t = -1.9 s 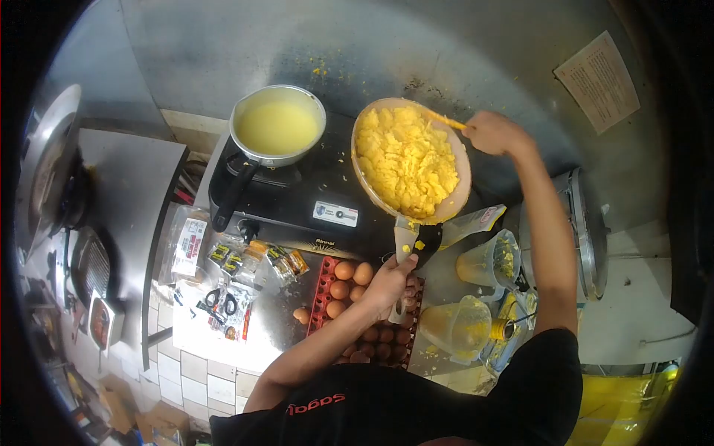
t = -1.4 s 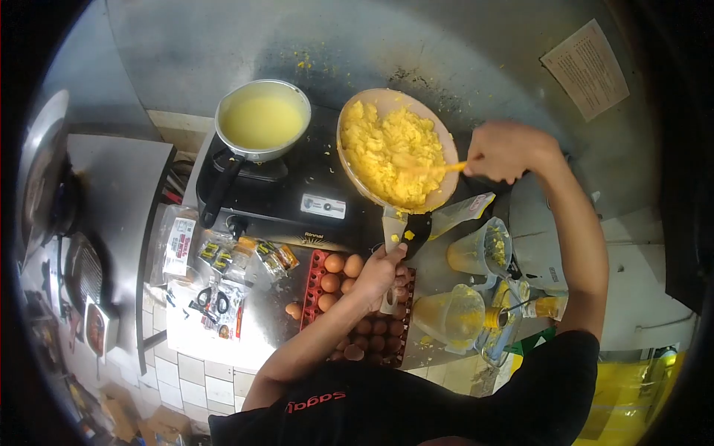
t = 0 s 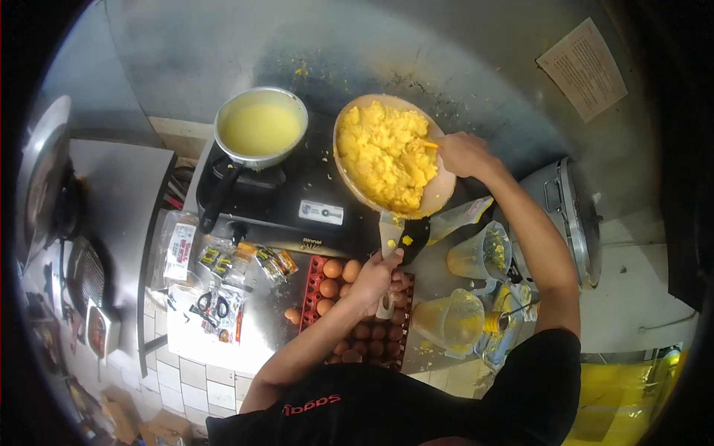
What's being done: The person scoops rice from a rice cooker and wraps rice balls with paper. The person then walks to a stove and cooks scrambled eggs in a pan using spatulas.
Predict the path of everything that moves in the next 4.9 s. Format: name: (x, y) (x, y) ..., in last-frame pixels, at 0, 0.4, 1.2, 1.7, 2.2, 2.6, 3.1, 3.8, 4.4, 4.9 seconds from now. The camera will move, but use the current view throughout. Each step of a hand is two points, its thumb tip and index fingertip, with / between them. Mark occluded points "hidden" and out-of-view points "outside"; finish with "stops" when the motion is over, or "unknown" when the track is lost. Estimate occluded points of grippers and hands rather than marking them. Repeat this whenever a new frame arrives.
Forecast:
yellow spatula: (428, 144) (426, 173) (426, 182) (388, 157) (438, 163) (431, 154) (439, 157) (436, 202) (399, 99) (421, 120)
right hand: (450, 155)/(451, 155) (438, 181)/(440, 180) (441, 181)/(441, 181) (419, 159)/(422, 159) (482, 167)/(493, 177) (456, 162)/(458, 163) (466, 163)/(467, 164) (475, 193)/(477, 200) (420, 102)/(427, 102) (418, 176)/(421, 170)

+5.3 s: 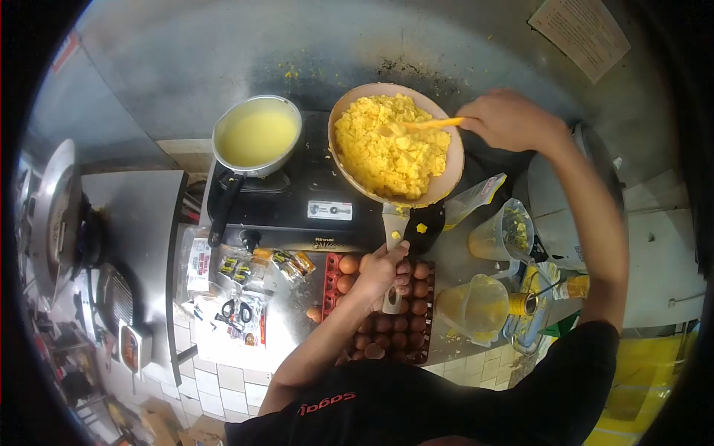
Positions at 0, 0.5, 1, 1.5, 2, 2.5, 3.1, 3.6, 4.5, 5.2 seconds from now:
yellow spatula: (435, 124) (355, 117) (396, 98) (444, 166) (425, 158) (424, 158) (423, 139) (418, 116) (455, 152) (426, 177)
right hand: (470, 124)/(470, 123) (386, 107)/(388, 107) (426, 101)/(429, 100) (477, 161)/(477, 163) (443, 168)/(448, 167) (438, 149)/(445, 151) (450, 144)/(455, 143) (438, 124)/(435, 117) (483, 152)/(484, 150) (452, 175)/(459, 177)

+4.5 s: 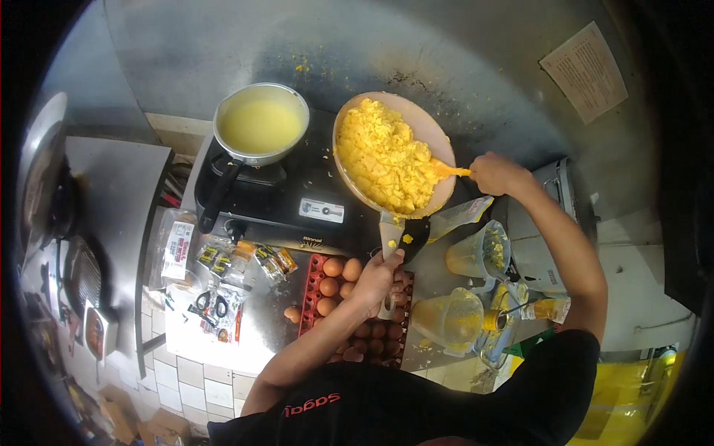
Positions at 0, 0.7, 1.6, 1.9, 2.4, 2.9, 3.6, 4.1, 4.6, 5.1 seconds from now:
yellow spatula: (452, 171) (427, 190) (436, 171) (423, 114) (428, 185) (419, 182) (419, 144) (420, 185) (429, 163) (435, 141)
right hand: (479, 174)/(479, 172) (453, 192)/(457, 194) (457, 175)/(460, 180) (438, 132)/(446, 138) (455, 185)/(469, 187) (438, 183)/(444, 183) (441, 154)/(447, 154) (439, 183)/(451, 183) (456, 169)/(457, 168) (450, 154)/(451, 153)

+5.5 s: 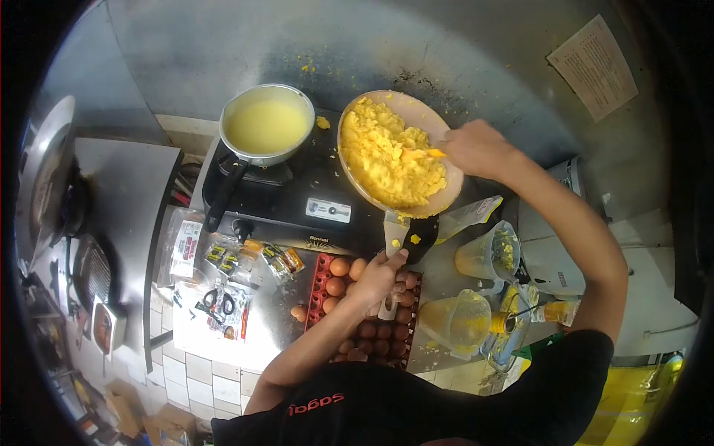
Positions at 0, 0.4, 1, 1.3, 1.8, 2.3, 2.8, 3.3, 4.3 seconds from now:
yellow spatula: (431, 153) (396, 177) (427, 130) (431, 158) (441, 169) (408, 178) (439, 125) (445, 175) (421, 146)
right hand: (459, 150)/(458, 147) (418, 183)/(432, 183) (442, 144)/(450, 148) (460, 161)/(479, 169) (452, 170)/(460, 173) (432, 167)/(438, 168) (467, 128)/(482, 139) (473, 178)/(496, 179) (448, 151)/(456, 149)

